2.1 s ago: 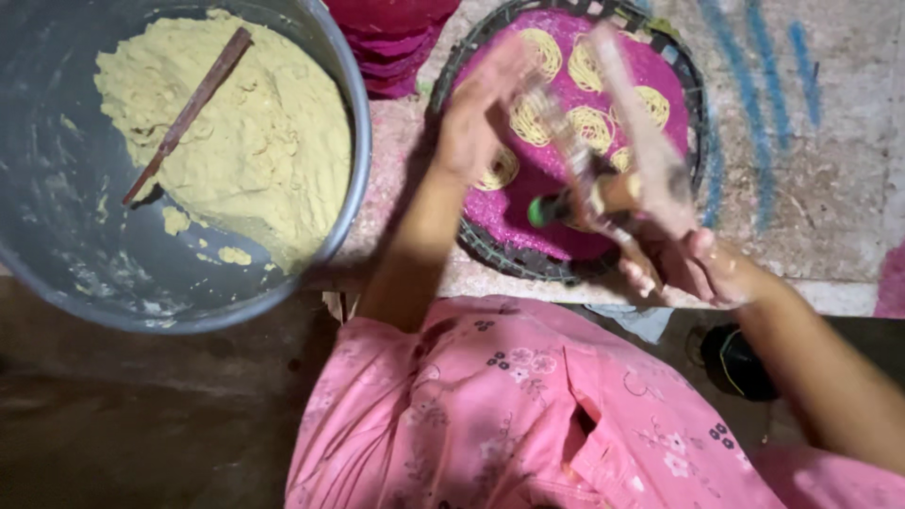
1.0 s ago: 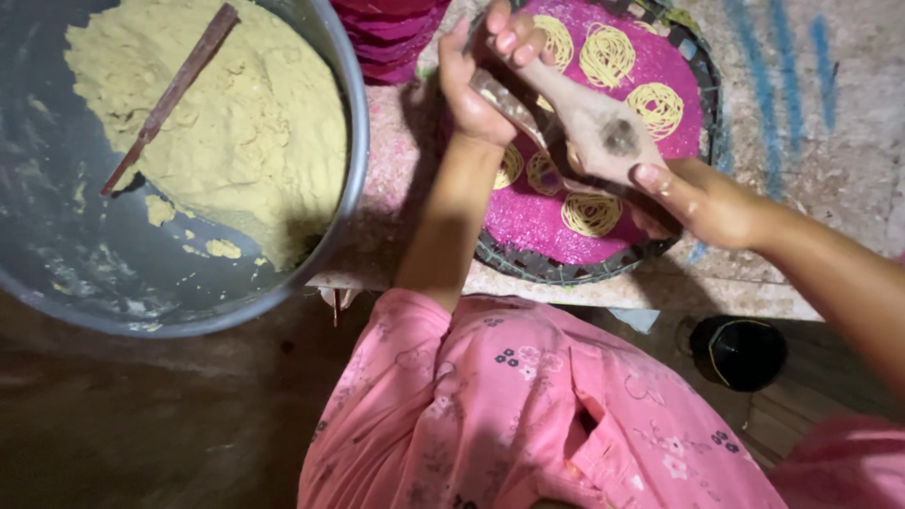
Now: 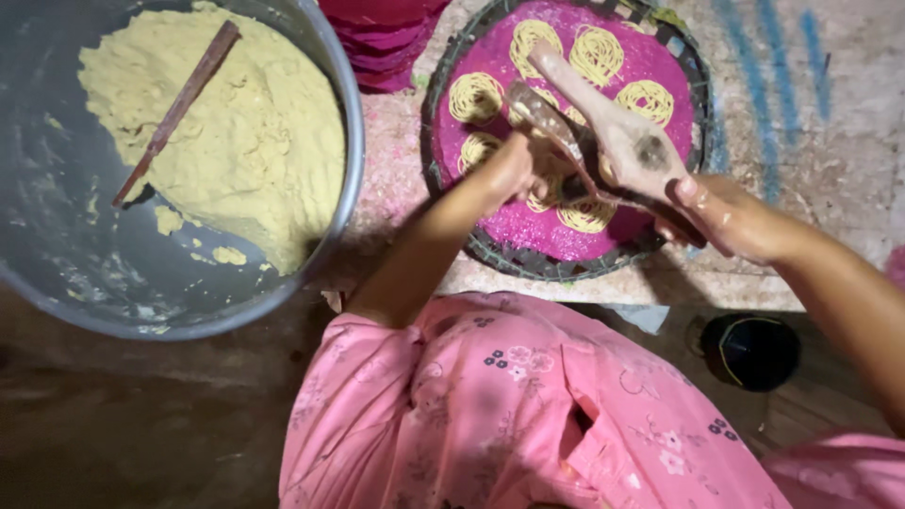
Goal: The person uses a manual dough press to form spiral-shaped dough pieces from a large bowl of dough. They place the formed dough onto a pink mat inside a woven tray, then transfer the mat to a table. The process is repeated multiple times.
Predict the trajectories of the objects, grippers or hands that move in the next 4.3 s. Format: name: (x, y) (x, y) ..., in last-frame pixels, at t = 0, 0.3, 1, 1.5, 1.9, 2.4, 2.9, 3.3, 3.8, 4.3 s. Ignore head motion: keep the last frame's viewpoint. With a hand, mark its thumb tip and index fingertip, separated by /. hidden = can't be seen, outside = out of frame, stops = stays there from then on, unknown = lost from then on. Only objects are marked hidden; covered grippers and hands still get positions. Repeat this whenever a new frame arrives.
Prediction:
wooden dough press: (629, 156) (649, 121) (554, 165) (862, 155) (770, 240) (793, 232) (825, 232) (648, 160) (599, 120) (607, 115)
yellow dough spiral: (543, 187) (543, 187) (543, 187) (543, 187) (543, 187) (590, 170) (453, 109) hidden hidden hidden
left hand: (537, 107)/(578, 149) (545, 122)/(546, 121) (404, 74)/(456, 95) (453, 195)/(448, 180) (468, 160)/(456, 132) (610, 204)/(590, 145) (476, 151)/(445, 106) (539, 38)/(622, 17) (478, 40)/(505, 62) (481, 32)/(508, 57)
right hand: (685, 180)/(668, 228) (690, 160)/(662, 204) (615, 174)/(625, 223) (836, 230)/(816, 192) (733, 271)/(777, 288) (747, 261)/(785, 271) (777, 266)/(802, 273) (699, 186)/(645, 205) (638, 133)/(653, 182) (648, 124)/(664, 172)

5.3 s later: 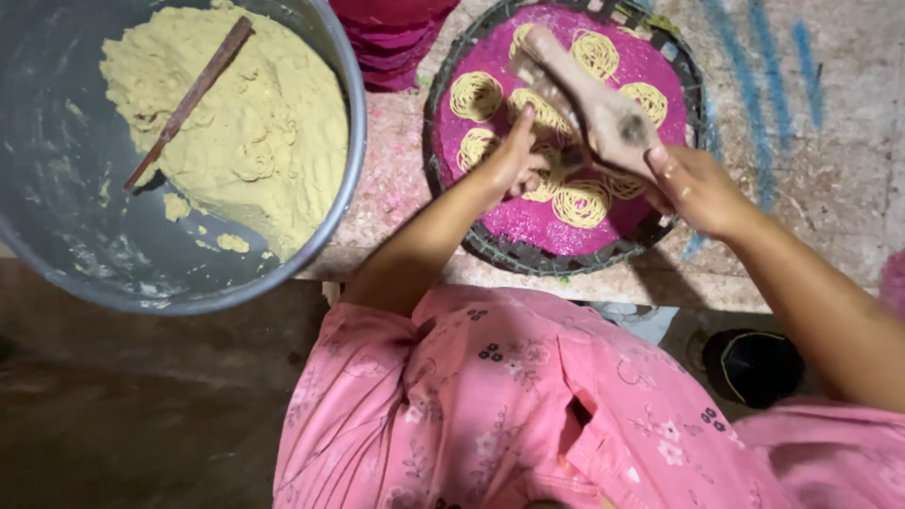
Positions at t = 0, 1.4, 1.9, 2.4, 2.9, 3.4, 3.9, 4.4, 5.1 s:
wooden dough press: (615, 130) (749, 271) (753, 307) stops
bright pink round mat: (563, 130) (563, 130) (563, 130) (530, 172) (543, 169) (572, 159) (559, 150) (697, 114) (805, 100)
left hand: (526, 110)/(533, 130) (466, 167)/(459, 147) (427, 236)/(412, 205) (420, 234)/(412, 204) (424, 218)/(414, 186) (441, 194)/(444, 171) (445, 154)/(433, 151) (624, 34)/(618, 27) (590, 16)/outside
right hand: (659, 150)/(657, 193) (729, 259)/(761, 255) (673, 149)/(676, 132) (643, 115)/(639, 105) (653, 121)/(660, 116) (693, 129)/(696, 125) (683, 120)/(680, 117) (843, 98)/(833, 104) (861, 151)/(900, 134)

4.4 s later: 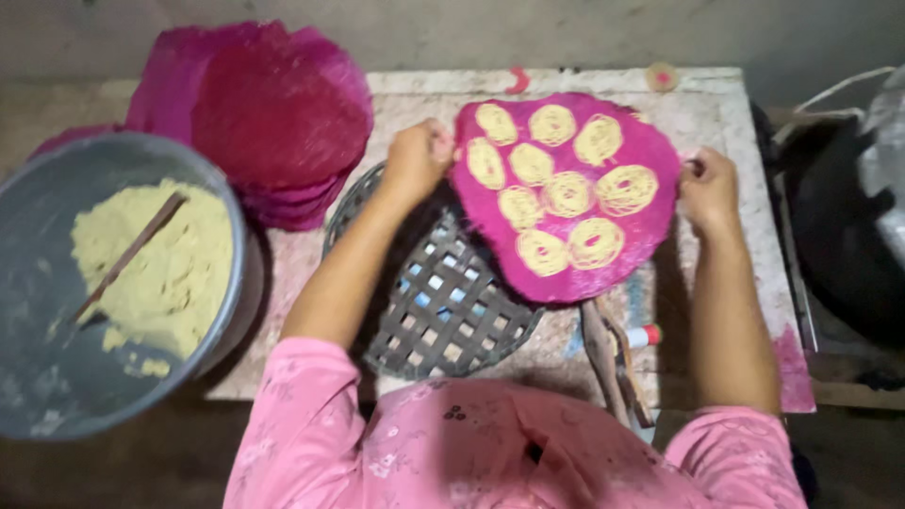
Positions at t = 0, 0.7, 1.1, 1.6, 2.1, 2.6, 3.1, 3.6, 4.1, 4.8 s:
wooden dough press: (614, 353) (614, 353) (614, 353) (614, 353) (560, 355) (325, 354) outside outside outside outside
bright pink round mat: (566, 192) (655, 168) (623, 159) (623, 159) (623, 159) (623, 159) (623, 159) hidden hidden hidden
dark red mesh mat: (280, 113) (280, 113) (286, 126) (297, 128) (389, 225) (319, 262) (334, 293) stops
left hand: (449, 144)/(447, 141) (467, 138)/(477, 115) (311, 192)/(302, 177) (333, 184)/(316, 178) (397, 313)/(388, 306) (323, 369)/(319, 306) (102, 500)/(122, 477) outside/(20, 426) (63, 405)/(79, 388) (82, 415)/(75, 392)
right hand: (687, 163)/(681, 169) (708, 202)/(735, 184) (688, 320)/(694, 312) (682, 364)/(689, 359) (563, 383)/(616, 367) (415, 409)/(422, 342) (133, 468)/(128, 389) (123, 427)/(136, 395) (80, 325)/(35, 297) outside

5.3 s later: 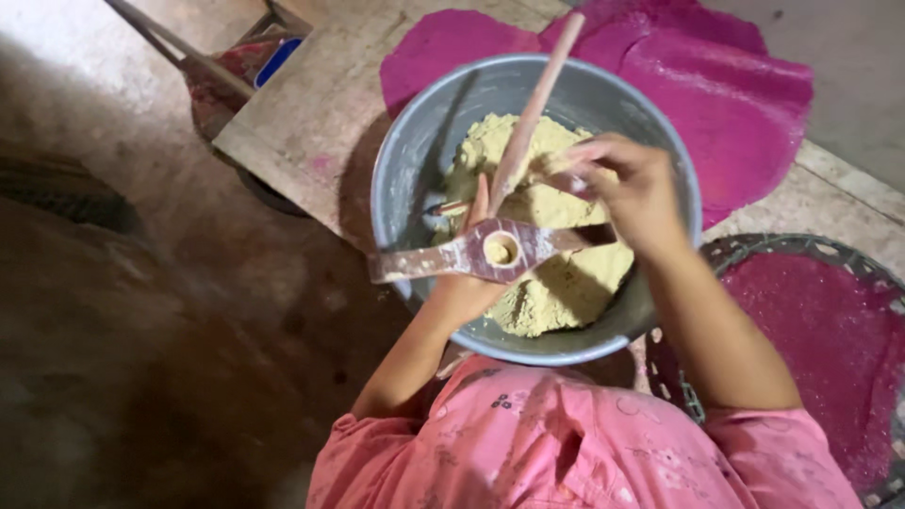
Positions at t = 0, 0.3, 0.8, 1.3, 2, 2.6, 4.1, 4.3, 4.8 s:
wooden dough press: (501, 243) (515, 249) (507, 239) (435, 220) (447, 227) (444, 225) (433, 230) (444, 229) (442, 229)
brown wooden stick: (523, 192) (523, 192) (523, 192) (523, 192) (523, 192) (523, 192) (523, 192) (571, 169) (582, 167)
left hand: (531, 264)/(470, 178) (546, 270)/(486, 177) (546, 260)/(479, 174) (466, 230)/(420, 183) (477, 226)/(439, 185) (481, 222)/(421, 171) (469, 231)/(418, 190) (471, 229)/(436, 193) (478, 222)/(445, 183)
right hand: (583, 163)/(581, 159) (552, 169)/(551, 129) (524, 201)/(513, 178) (581, 214)/(579, 219) (464, 251)/(452, 239) (459, 263)/(441, 250) (527, 184)/(533, 171) (554, 188)/(542, 170) (565, 190)/(554, 171)

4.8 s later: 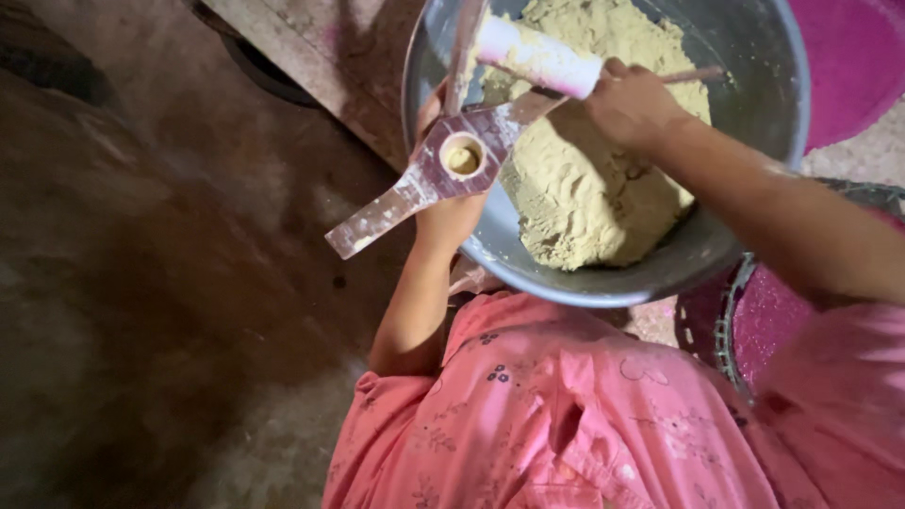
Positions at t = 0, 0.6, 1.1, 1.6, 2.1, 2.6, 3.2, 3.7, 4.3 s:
wooden dough press: (461, 153) (463, 146) (489, 147) (533, 171) (523, 154) (468, 81) outside (756, 257) outside
brown wooden stick: (629, 88) (589, 219) (673, 213) (727, 175) (702, 180) (562, 176) (587, 126) (582, 107) (582, 107)
left hand: (505, 147)/(469, 95) (506, 148)/(462, 89) (524, 148)/(485, 80) (548, 193)/(538, 137) (525, 168)/(527, 109) (493, 94)/(472, 45) (463, 26)/(456, 21) (690, 281)/(719, 235) (893, 361)/outside
right hand: (605, 115)/(595, 92) (606, 239)/(608, 232) (710, 227)/(668, 198) (609, 187)/(575, 165) (605, 189)/(587, 156) (583, 194)/(567, 148) (593, 145)/(589, 98) outside outside

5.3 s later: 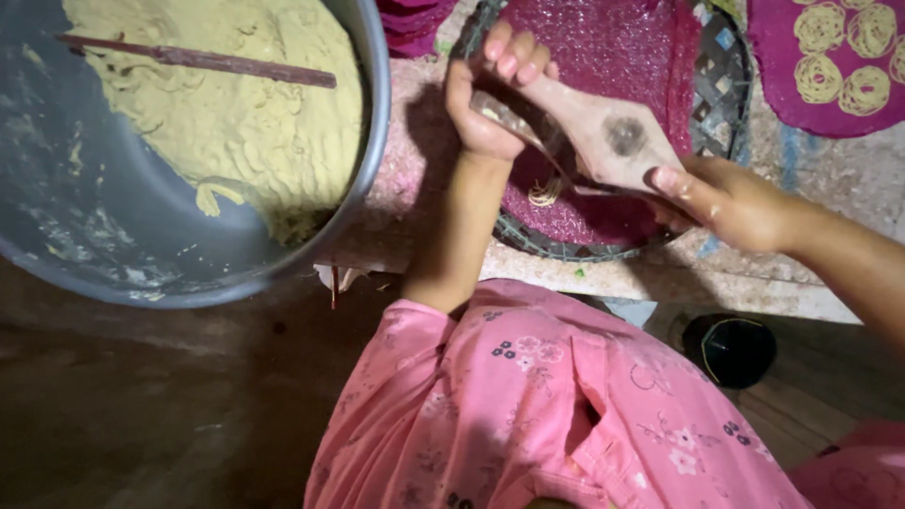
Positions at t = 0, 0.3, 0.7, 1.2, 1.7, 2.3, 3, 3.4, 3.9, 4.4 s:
wooden dough press: (605, 144) (596, 157) (585, 138) (640, 143) (663, 115) (736, 143) (715, 151) (604, 167) (577, 139) (582, 126)
dark red mesh mat: (594, 99) (594, 99) (594, 99) (594, 99) (594, 99) (594, 99) (579, 112) (593, 123) stops
left hand: (464, 63)/(490, 64) (447, 62)/(472, 74) (445, 40)/(465, 46) (528, 74)/(583, 109) (533, 144)/(539, 105) (519, 153)/(521, 148) (476, 153)/(453, 99) (455, 55)/(537, 46) (429, 43)/(466, 73) (422, 30)/(464, 62)
right hand: (660, 173)/(666, 215) (654, 187)/(659, 232) (636, 172)/(641, 213) (700, 175)/(684, 217) (703, 159)/(662, 183) (765, 224)/(684, 184) (751, 233)/(665, 207) (660, 182)/(624, 224) (614, 154)/(633, 188) (622, 143)/(645, 179)

